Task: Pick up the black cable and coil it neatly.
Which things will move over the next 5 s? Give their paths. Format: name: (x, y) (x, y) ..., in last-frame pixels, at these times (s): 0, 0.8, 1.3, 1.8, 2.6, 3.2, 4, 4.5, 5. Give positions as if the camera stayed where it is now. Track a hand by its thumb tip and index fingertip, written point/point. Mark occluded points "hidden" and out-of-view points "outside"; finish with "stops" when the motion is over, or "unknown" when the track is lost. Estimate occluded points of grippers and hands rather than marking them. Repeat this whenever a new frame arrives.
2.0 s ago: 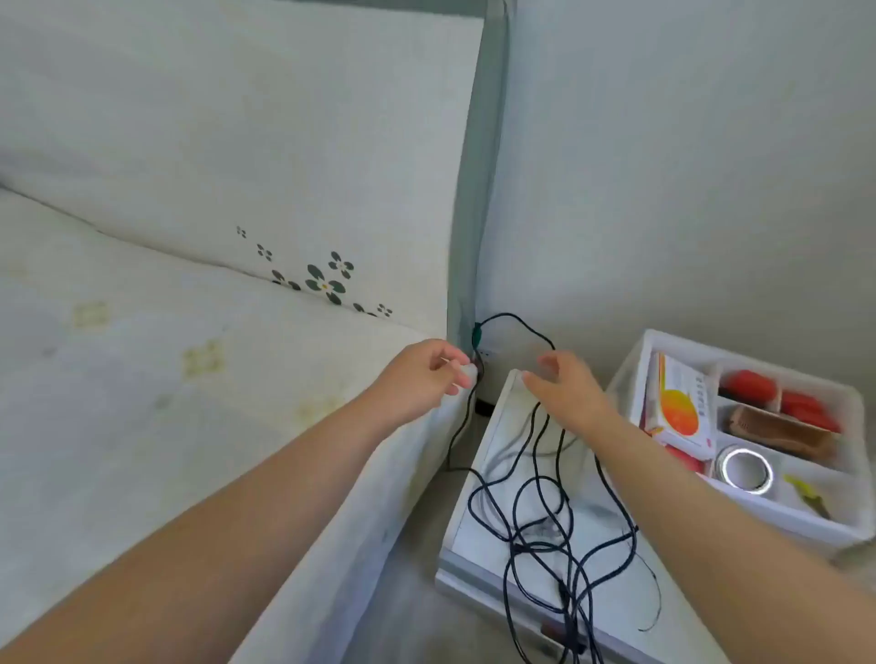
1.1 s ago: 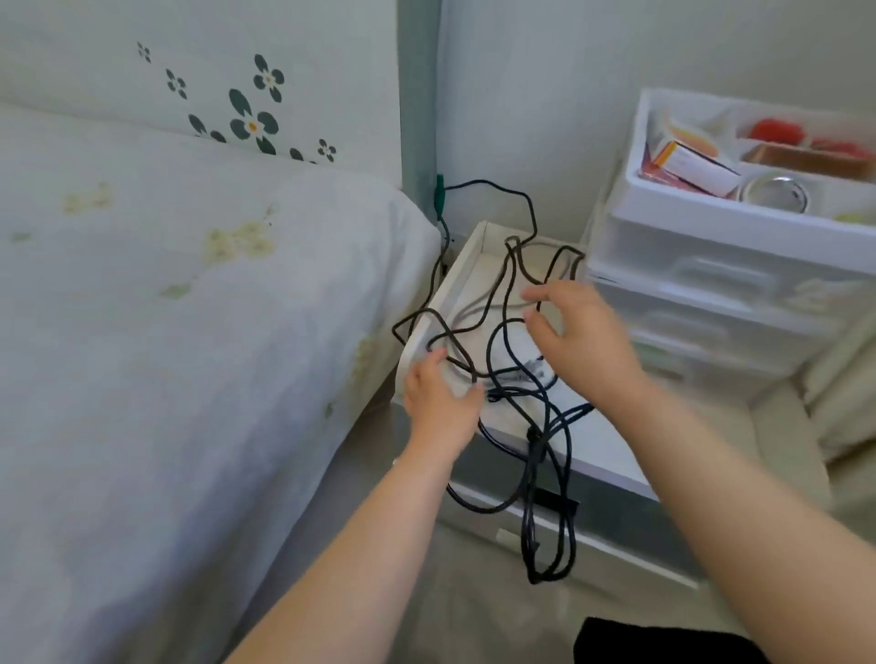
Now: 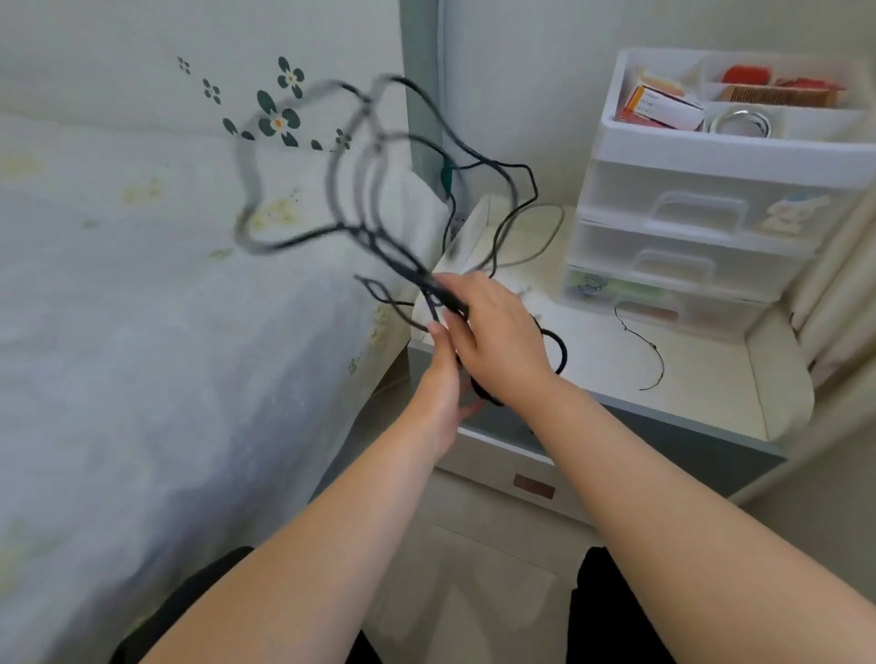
long black cable: (404, 260) (447, 404) (438, 535) (437, 549) (472, 464) (405, 444) (456, 489) (462, 479) (458, 435)
left hand: (439, 316)/(486, 326) (523, 450)/(514, 483) (513, 396)/(532, 412) (521, 402)/(522, 375) (476, 350)/(496, 388) (266, 292)/(305, 292) (459, 392)/(445, 446) (459, 384)/(460, 437) (417, 348)/(471, 359)
right hand: (448, 312)/(439, 280) (502, 455)/(479, 447) (503, 433)/(465, 380) (510, 415)/(463, 369) (525, 350)/(513, 342) (448, 448)/(439, 425) (469, 394)/(482, 397) (496, 355)/(502, 418) (500, 358)/(470, 413)

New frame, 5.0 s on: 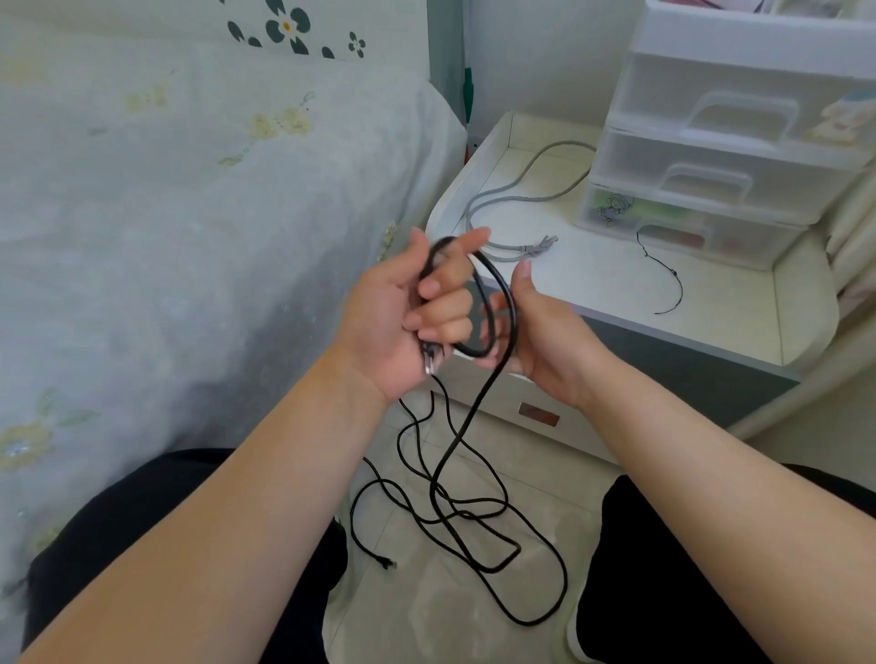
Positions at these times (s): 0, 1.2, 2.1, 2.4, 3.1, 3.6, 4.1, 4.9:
long black cable: (468, 353) (498, 385) (485, 344) (422, 297) (443, 371) (500, 378) (497, 349) (380, 316)
left hand: (431, 234)/(486, 243) (489, 295)/(487, 313) (444, 242)/(459, 257) (356, 230)/(370, 253) (441, 247)/(450, 288) (487, 302)/(482, 313) (470, 249)/(484, 296) (324, 277)/(319, 269)
right hand: (515, 257)/(481, 313) (495, 263)/(522, 284) (518, 272)/(459, 328) (452, 387)/(458, 368) (465, 358)/(463, 352) (481, 274)/(511, 298) (519, 255)/(547, 285) (475, 403)/(478, 395)

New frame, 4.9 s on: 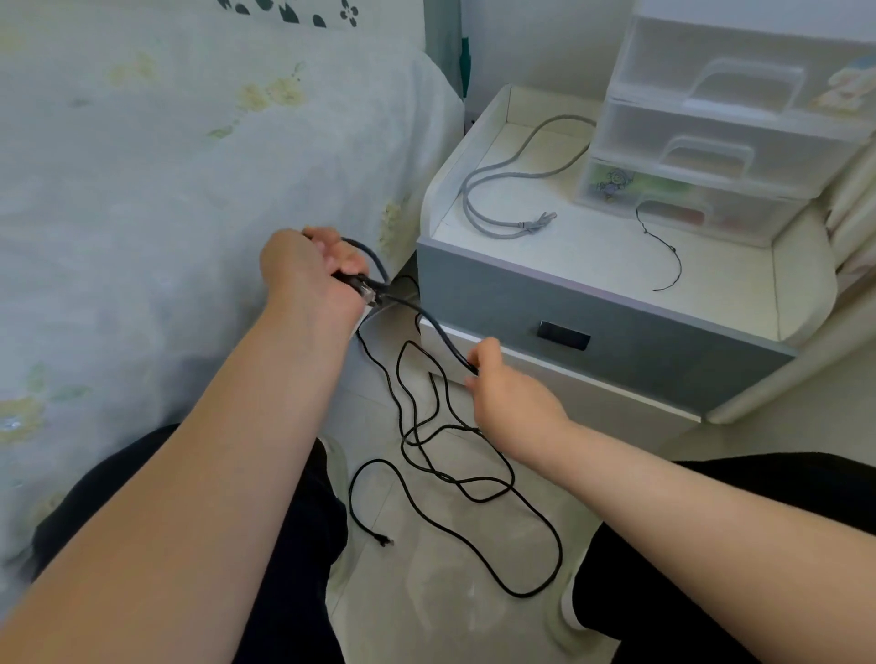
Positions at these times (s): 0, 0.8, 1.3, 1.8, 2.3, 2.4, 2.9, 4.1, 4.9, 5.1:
long black cable: (376, 290) (448, 372) (499, 357) (480, 313) (429, 251) (397, 247) (421, 348) (501, 347) (473, 279) (480, 284)
left hand: (318, 249)/(313, 241) (455, 267)/(453, 317) (475, 250)/(478, 303) (450, 236)/(447, 270) (382, 193)/(380, 206) (350, 198)/(345, 201) (415, 204)/(430, 255) (481, 234)/(481, 311) (435, 223)/(444, 240) (448, 217)/(461, 246)
right hand: (473, 379)/(476, 371) (455, 335)/(455, 353) (493, 255)/(488, 262) (511, 233)/(514, 267) (475, 326)/(470, 346) (456, 360)/(458, 368) (454, 349)/(446, 340) (530, 246)/(543, 267) (543, 297)/(518, 317) (546, 294)/(521, 316)

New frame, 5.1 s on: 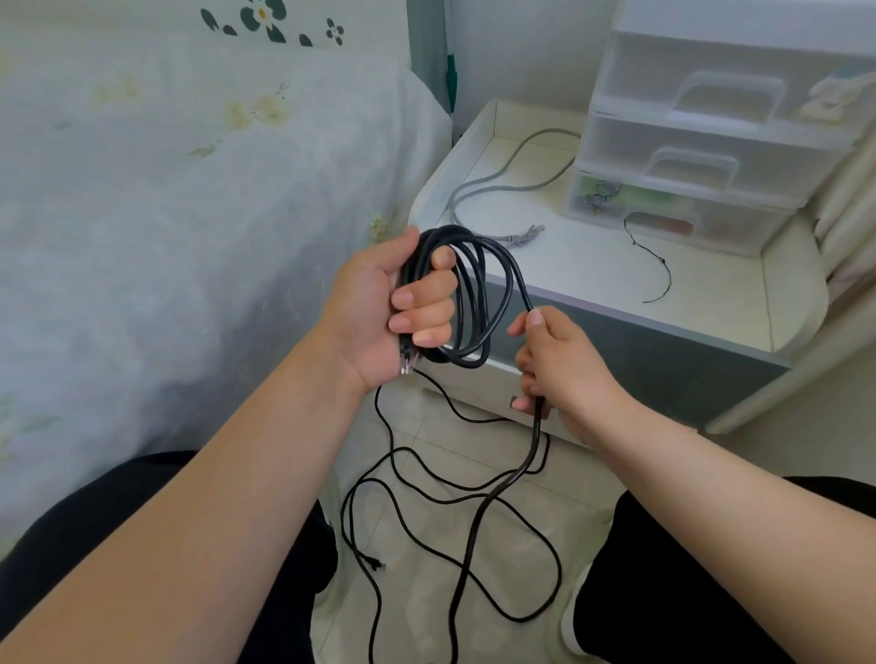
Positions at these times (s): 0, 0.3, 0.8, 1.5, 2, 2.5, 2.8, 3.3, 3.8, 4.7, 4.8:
long black cable: (463, 301) (445, 281) (369, 285) (458, 328) (498, 354) (490, 331) (466, 305) (362, 262) (383, 256) (460, 279) (478, 310)
left hand: (427, 234)/(440, 265) (395, 220)/(411, 248) (301, 208)/(329, 232) (463, 259)/(463, 311) (522, 286)/(481, 324) (455, 229)/(475, 298) (417, 216)/(428, 264) (292, 224)/(307, 237) (326, 195)/(370, 243) (471, 267)/(464, 312) (474, 269)/(474, 323)
right hand: (532, 309)/(507, 332) (490, 340)/(472, 361) (487, 407)/(466, 386) (467, 298)/(481, 303) (489, 265)/(503, 274) (512, 244)/(508, 279) (498, 274)/(473, 280) (458, 375)/(446, 349) (455, 358)/(435, 350) (480, 300)/(494, 335) (490, 285)/(503, 320)

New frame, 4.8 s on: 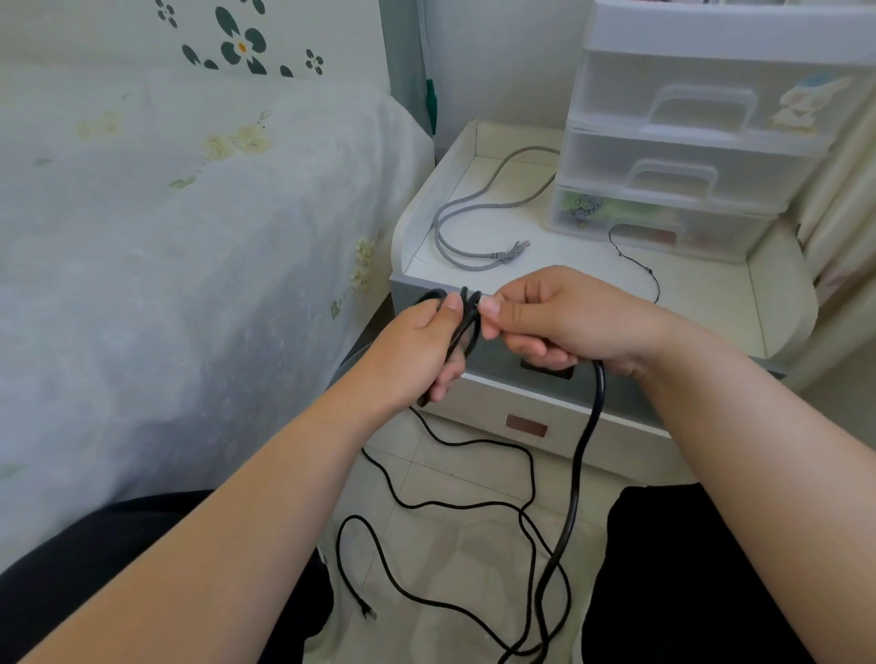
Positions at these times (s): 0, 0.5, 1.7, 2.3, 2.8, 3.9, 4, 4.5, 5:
long black cable: (463, 331) (476, 372) (380, 315) (390, 296) (412, 396) (427, 314) (405, 317) (378, 282) (410, 381)
left hand: (457, 289)/(460, 345) (457, 271)/(454, 368) (320, 249)/(348, 286) (366, 248)/(390, 297) (451, 283)/(448, 350) (357, 263)/(384, 281) (339, 280)/(360, 284) (419, 263)/(415, 305) (409, 299)/(427, 343)
right hand: (473, 306)/(488, 342) (508, 289)/(538, 313) (492, 405)/(452, 394) (415, 396)/(436, 413) (446, 374)/(448, 372) (492, 331)/(475, 326) (459, 378)/(446, 345) (457, 441)/(408, 399) (416, 396)/(424, 398)

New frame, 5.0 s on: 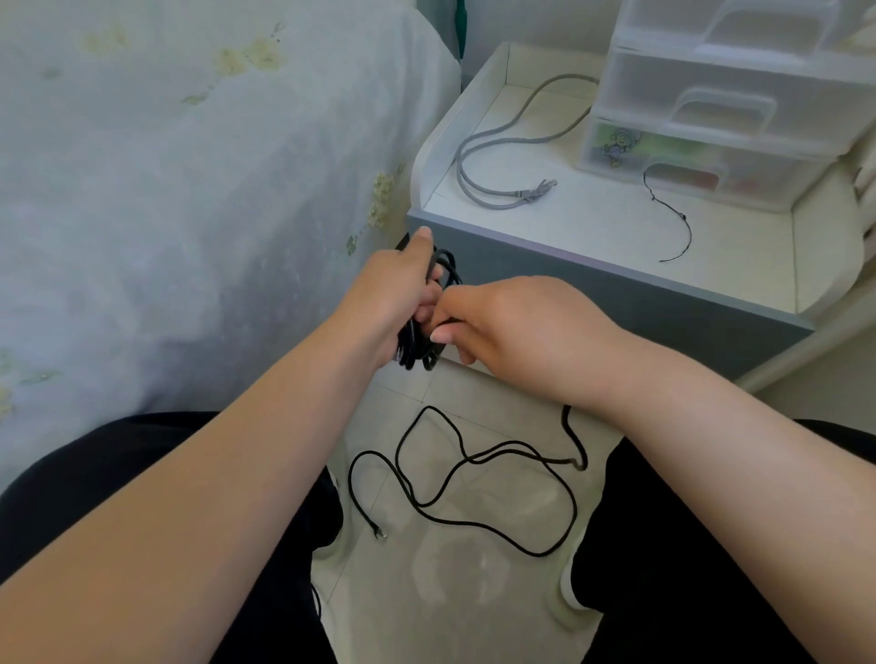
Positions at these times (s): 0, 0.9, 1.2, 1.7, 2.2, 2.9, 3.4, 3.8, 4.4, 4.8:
long black cable: (424, 312) (481, 368) (493, 348) (450, 271) (364, 236) (431, 286) (462, 322) (477, 337) (428, 244) (383, 216)
left hand: (428, 230)/(444, 277) (530, 333)/(473, 344) (489, 265)/(479, 318) (383, 197)/(413, 238) (252, 177)/(321, 211) (442, 180)/(442, 262) (447, 181)/(438, 289) (511, 274)/(466, 314) (348, 147)/(387, 215) (318, 171)/(338, 183)
right hand: (431, 325)/(438, 329) (517, 305)/(528, 298) (498, 242)/(499, 299) (487, 308)/(487, 315) (488, 336)/(477, 314) (419, 311)/(431, 296) (431, 275)/(492, 264) (502, 254)/(510, 251) (496, 257)/(494, 303) (461, 338)/(455, 337)

